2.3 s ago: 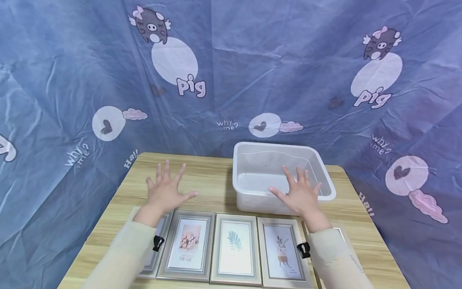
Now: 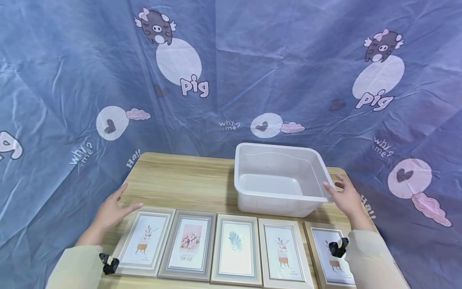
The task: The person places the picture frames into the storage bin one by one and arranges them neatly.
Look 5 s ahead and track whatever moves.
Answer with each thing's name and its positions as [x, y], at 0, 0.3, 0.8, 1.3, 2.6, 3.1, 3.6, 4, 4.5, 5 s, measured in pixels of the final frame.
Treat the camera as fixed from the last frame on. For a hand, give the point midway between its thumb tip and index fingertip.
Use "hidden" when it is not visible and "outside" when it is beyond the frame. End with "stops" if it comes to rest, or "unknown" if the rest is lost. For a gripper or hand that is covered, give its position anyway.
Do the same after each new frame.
cream picture frame with potted plant print: [145, 240] [145, 240] [145, 240] [145, 240] [142, 239] [139, 236] [137, 233] [133, 225] [137, 203] [151, 177]
left hand: [133, 195] [129, 201] [129, 210] [130, 214] [133, 215] [131, 208] [132, 199] [129, 193] [122, 178] [127, 158]

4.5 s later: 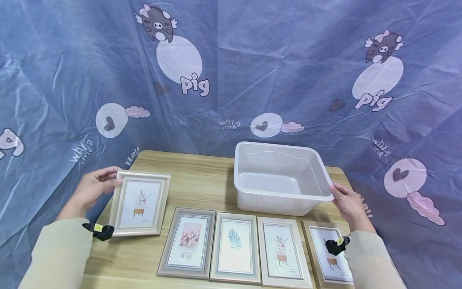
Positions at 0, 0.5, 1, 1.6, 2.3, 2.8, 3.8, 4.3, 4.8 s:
cream picture frame with potted plant print: [140, 203] [154, 177] [171, 155] [199, 136] [229, 128] [245, 133] [256, 150] [251, 157] [245, 163]
left hand: [122, 176] [127, 156] [139, 138] [166, 117] [205, 108] [226, 117] [241, 138] [239, 151] [239, 160]

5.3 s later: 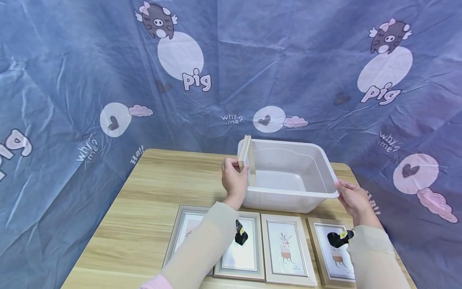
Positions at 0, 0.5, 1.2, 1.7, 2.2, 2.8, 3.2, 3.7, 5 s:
left hand: [247, 164] [248, 167] [248, 169] [247, 171] [247, 172] [247, 171] [247, 170] [238, 175] [183, 204]

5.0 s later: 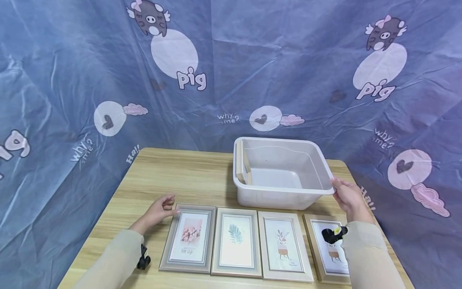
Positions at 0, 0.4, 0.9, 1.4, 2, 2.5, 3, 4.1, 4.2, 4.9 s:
silver picture frame with pink flower print: [189, 238] [189, 238] [191, 236] [194, 247] [189, 247] [188, 243] [190, 208] [207, 120] [213, 117] [261, 127]
left hand: [179, 206] [179, 213] [179, 213] [177, 212] [171, 201] [167, 195] [156, 178] [171, 120] [177, 117] [232, 125]

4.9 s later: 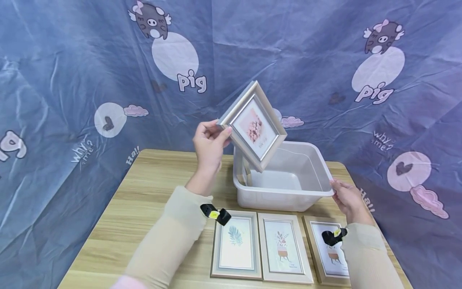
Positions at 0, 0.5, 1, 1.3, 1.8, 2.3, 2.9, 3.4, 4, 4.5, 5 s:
silver picture frame with pink flower print: [254, 127] [262, 144] [259, 159] [256, 163] [252, 164] stops
left hand: [229, 125] [247, 144] [253, 162] [254, 169] [255, 173] [256, 174] [255, 178] [254, 178] [254, 178] [254, 177] [248, 179]

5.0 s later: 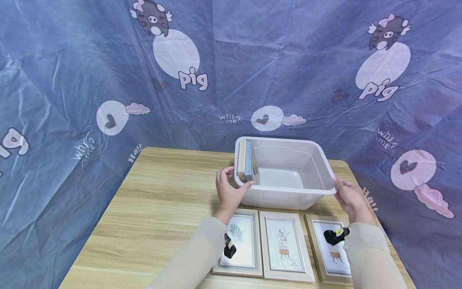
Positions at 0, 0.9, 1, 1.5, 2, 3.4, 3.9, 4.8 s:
cream picture frame with green leaf print: [238, 242] [238, 242] [238, 242] [238, 242] [237, 242] [229, 230] [229, 222] [268, 182]
left hand: [248, 176] [229, 203] [227, 206] [225, 214] [224, 216] [218, 197] [218, 189] [239, 155]

